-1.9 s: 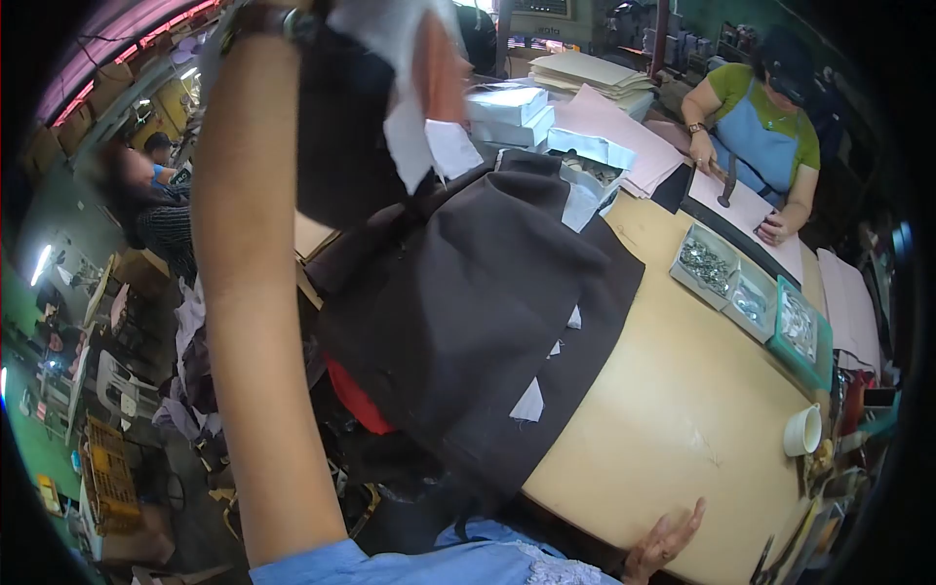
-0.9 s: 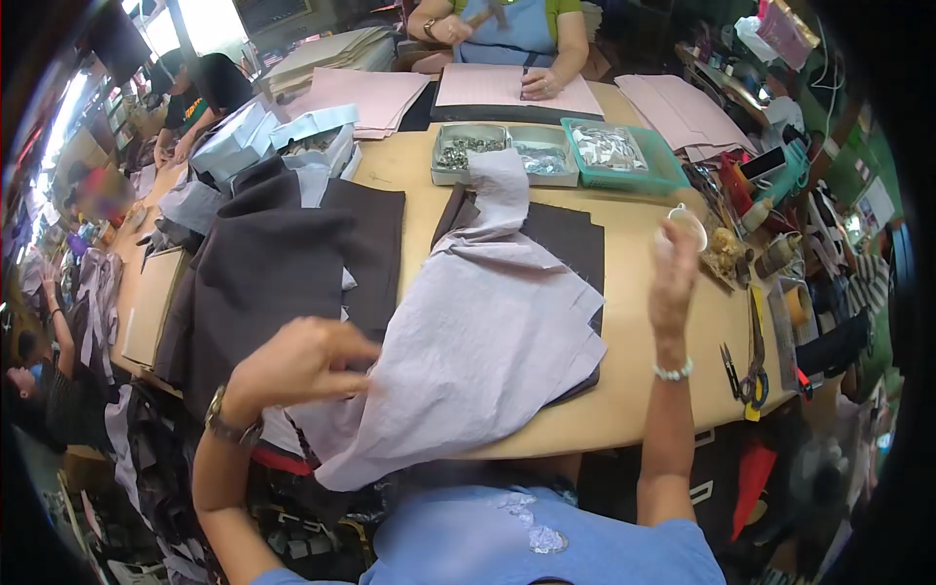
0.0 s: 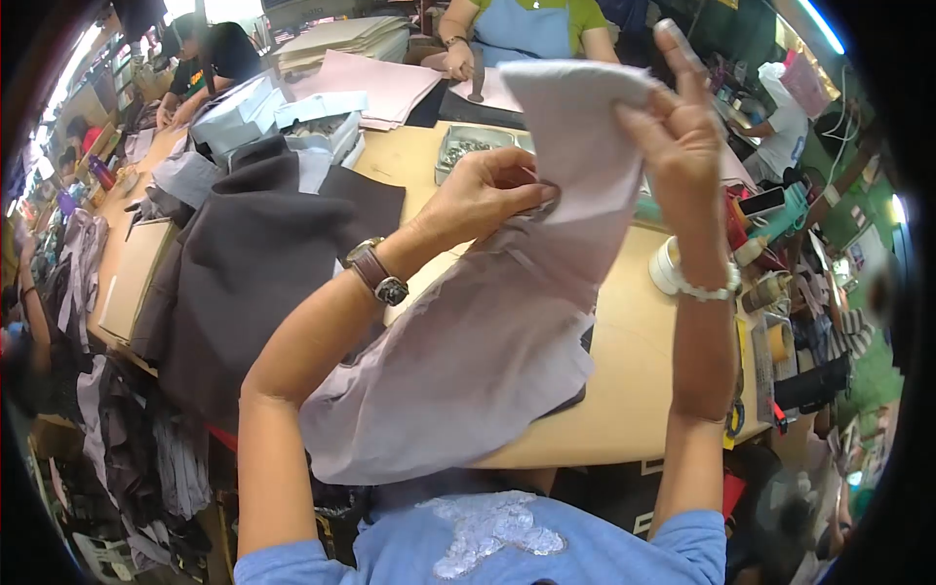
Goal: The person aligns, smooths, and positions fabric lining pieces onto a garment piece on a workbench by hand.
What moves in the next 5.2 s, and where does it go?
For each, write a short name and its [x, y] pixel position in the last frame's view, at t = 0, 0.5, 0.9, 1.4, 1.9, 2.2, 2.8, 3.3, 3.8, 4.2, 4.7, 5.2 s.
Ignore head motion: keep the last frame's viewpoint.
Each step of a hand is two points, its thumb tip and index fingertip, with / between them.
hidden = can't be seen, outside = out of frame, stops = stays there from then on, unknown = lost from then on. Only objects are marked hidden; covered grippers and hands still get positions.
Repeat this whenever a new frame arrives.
dark brown fabric piece with light grey lining: [490, 322] [573, 334] [520, 74] [472, 226] [485, 231] [475, 218] [455, 212] [454, 210] [440, 213] stops
left hand: [550, 195]/[544, 174] [514, 373]/[529, 324] [413, 36]/outside [460, 279]/[461, 261] [546, 312]/[550, 292] [527, 288]/[522, 264] [529, 287]/[523, 267] [529, 287]/[523, 267] [526, 290]/[526, 276] stops
right hand: [618, 108]/[643, 41] [741, 127]/[765, 85] [809, 120]/[809, 93] [602, 405]/[603, 357] [614, 420]/[611, 391] [610, 425]/[607, 393] [661, 267]/[682, 259] [694, 288]/[682, 282] [569, 311]/[543, 298] [565, 315]/[541, 304] [564, 314]/[540, 298] [562, 318]/[540, 308]

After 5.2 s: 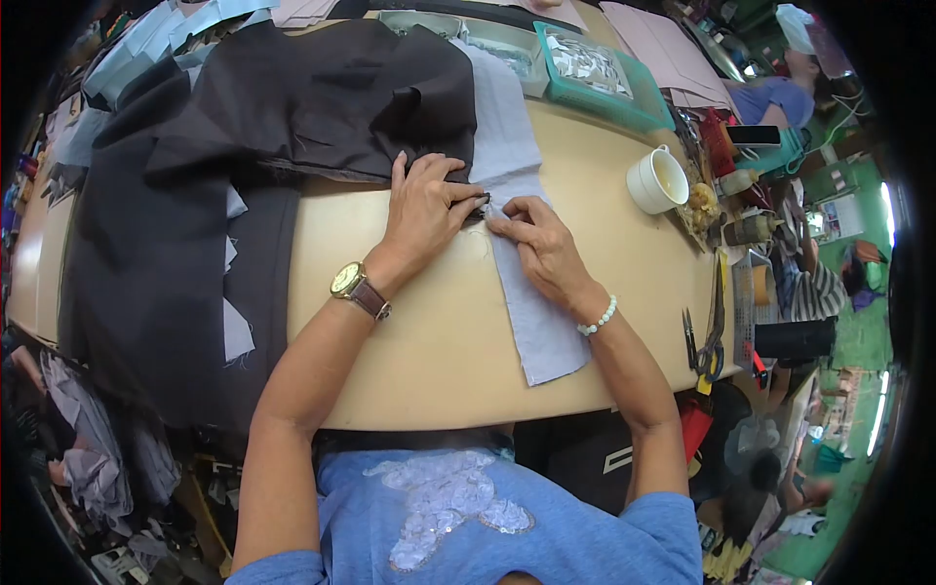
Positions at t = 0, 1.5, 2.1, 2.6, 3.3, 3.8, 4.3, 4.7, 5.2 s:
dark brown fabric piece with light grey lining: [358, 105] [374, 111] [366, 107] [368, 111] [369, 120] [366, 108] [420, 142] [421, 143] [423, 129]
left hand: [473, 201]/[474, 190] [474, 199]/[474, 188] [473, 199]/[474, 187] [477, 199]/[475, 189] [477, 199]/[474, 188] [479, 200]/[474, 190] [596, 232]/[590, 199] [230, 165]/[240, 102] [276, 124]/[290, 113]
right hand: [523, 239]/[494, 225] [627, 251]/[619, 219] [668, 187]/[678, 180] [563, 260]/[532, 245] [544, 350]/[522, 330] [578, 395]/[557, 373] [565, 338]/[614, 292] [524, 343]/[575, 293] [520, 322]/[573, 269]

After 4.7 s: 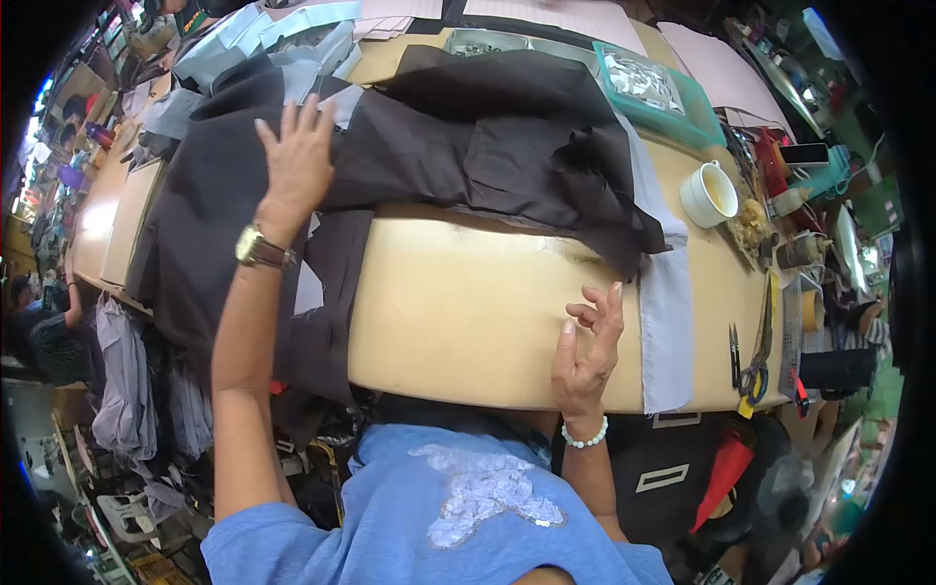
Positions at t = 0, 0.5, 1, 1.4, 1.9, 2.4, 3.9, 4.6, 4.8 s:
dark brown fabric piece with light grey lining: [490, 146] [493, 134] [449, 166] [442, 144] [455, 171] [456, 201] [576, 74] [521, 116] [523, 118]
left hand: [321, 149]/[333, 97] [364, 119]/[376, 111] [339, 197]/[345, 187] [335, 200]/[297, 152] [377, 180]/[403, 159] [411, 290]/[436, 282] [479, 88]/[480, 89] [465, 230]/[477, 219] [454, 187]/[463, 173]
right hand: [570, 328]/[617, 281] [566, 304]/[615, 256] [505, 155]/[544, 81] [498, 105]/[548, 45] [502, 145]/[593, 80] [471, 271]/[519, 202] [522, 291]/[581, 239] [496, 331]/[527, 281] [488, 342]/[509, 292]

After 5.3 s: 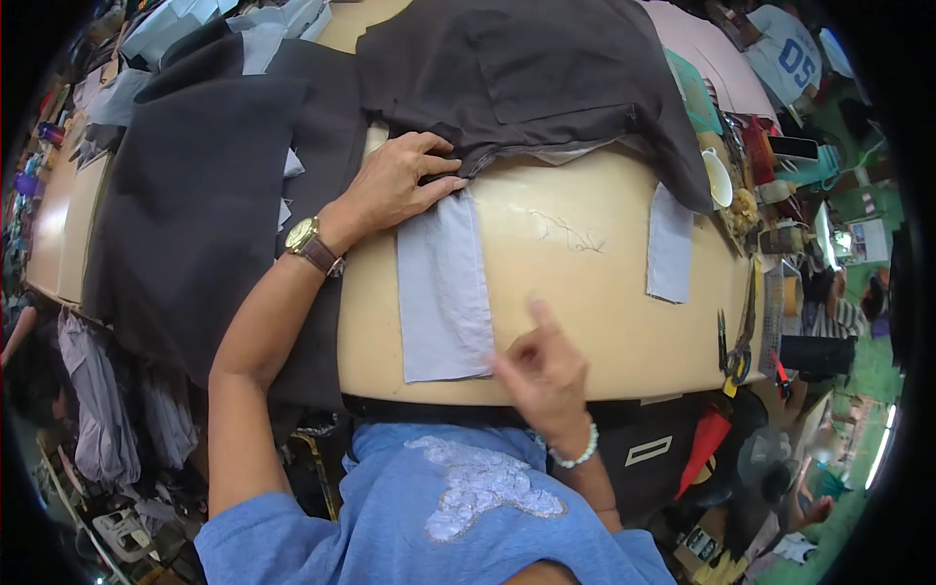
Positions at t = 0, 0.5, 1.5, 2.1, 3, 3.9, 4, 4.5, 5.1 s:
dark brown fabric piece with light grey lining: [512, 88] [537, 68] [497, 72] [501, 73] [494, 67] [501, 75] [500, 70] [502, 71] [504, 103]
left hand: [454, 184]/[453, 160] [439, 185]/[452, 164] [449, 179]/[447, 171] [447, 214]/[451, 159] [455, 224]/[468, 167] [461, 226]/[474, 132] [461, 226]/[474, 130] [452, 254]/[472, 133] [446, 257]/[474, 139]
right hand: [507, 350]/[538, 297] [703, 196]/[726, 189] [544, 257]/[524, 209] [479, 207]/[476, 131] [492, 169]/[514, 108] [500, 199]/[470, 177] [497, 200]/[468, 181] [496, 218]/[469, 203] [496, 343]/[467, 319]

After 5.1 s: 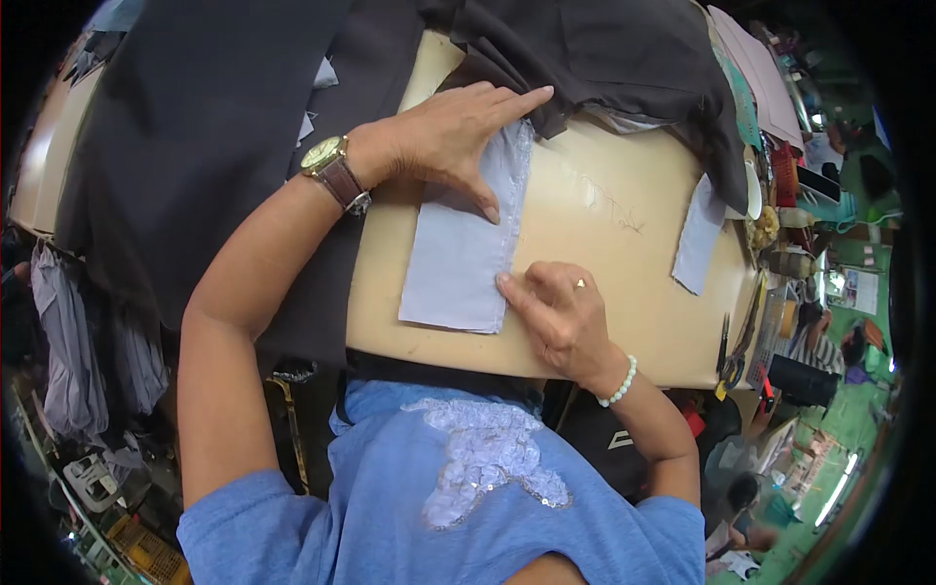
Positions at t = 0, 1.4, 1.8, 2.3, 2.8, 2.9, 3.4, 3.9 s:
dark brown fabric piece with light grey lining: [592, 58] [648, 44] [642, 34] [666, 55] [709, 82] [680, 62] [464, 37] [465, 31]
left hand: [489, 206]/[547, 86] [521, 165]/[558, 83] [569, 27]/outside outside/[652, 4] [576, 22]/[585, 7] [506, 15]/[521, 3] outside [396, 34]/outside
right hand: [530, 309]/[505, 278] [699, 255]/[726, 228] [753, 160]/[786, 166] [764, 100]/[798, 97] [683, 200]/[808, 147] [767, 232]/[854, 206] [561, 32]/[642, 5] [542, 43]/outside

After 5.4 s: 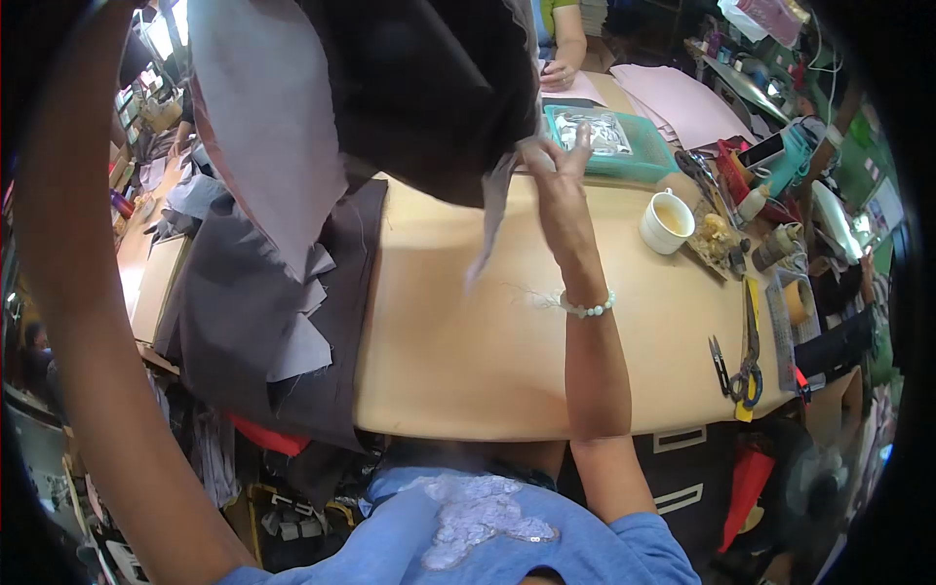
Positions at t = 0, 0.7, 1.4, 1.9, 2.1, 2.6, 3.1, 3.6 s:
dark brown fabric piece with light grey lining: [373, 95] [301, 140] [411, 191] [443, 95] [482, 53] [450, 219] [462, 211] [457, 206]
left hand: [151, 18]/[160, 3] [134, 194]/[136, 179] [179, 186]/[182, 171] [212, 30]/[211, 12] [169, 39]/[174, 16] [323, 216]/[329, 169] [564, 222]/[556, 211] [564, 218]/[557, 211]
right hand: [522, 149]/[569, 131] [549, 154]/[497, 133] [778, 254]/[758, 195] [732, 20]/[713, 1] [764, 37]/[744, 18] [605, 327]/[633, 289] [597, 358]/[633, 324] [649, 281]/[681, 241]

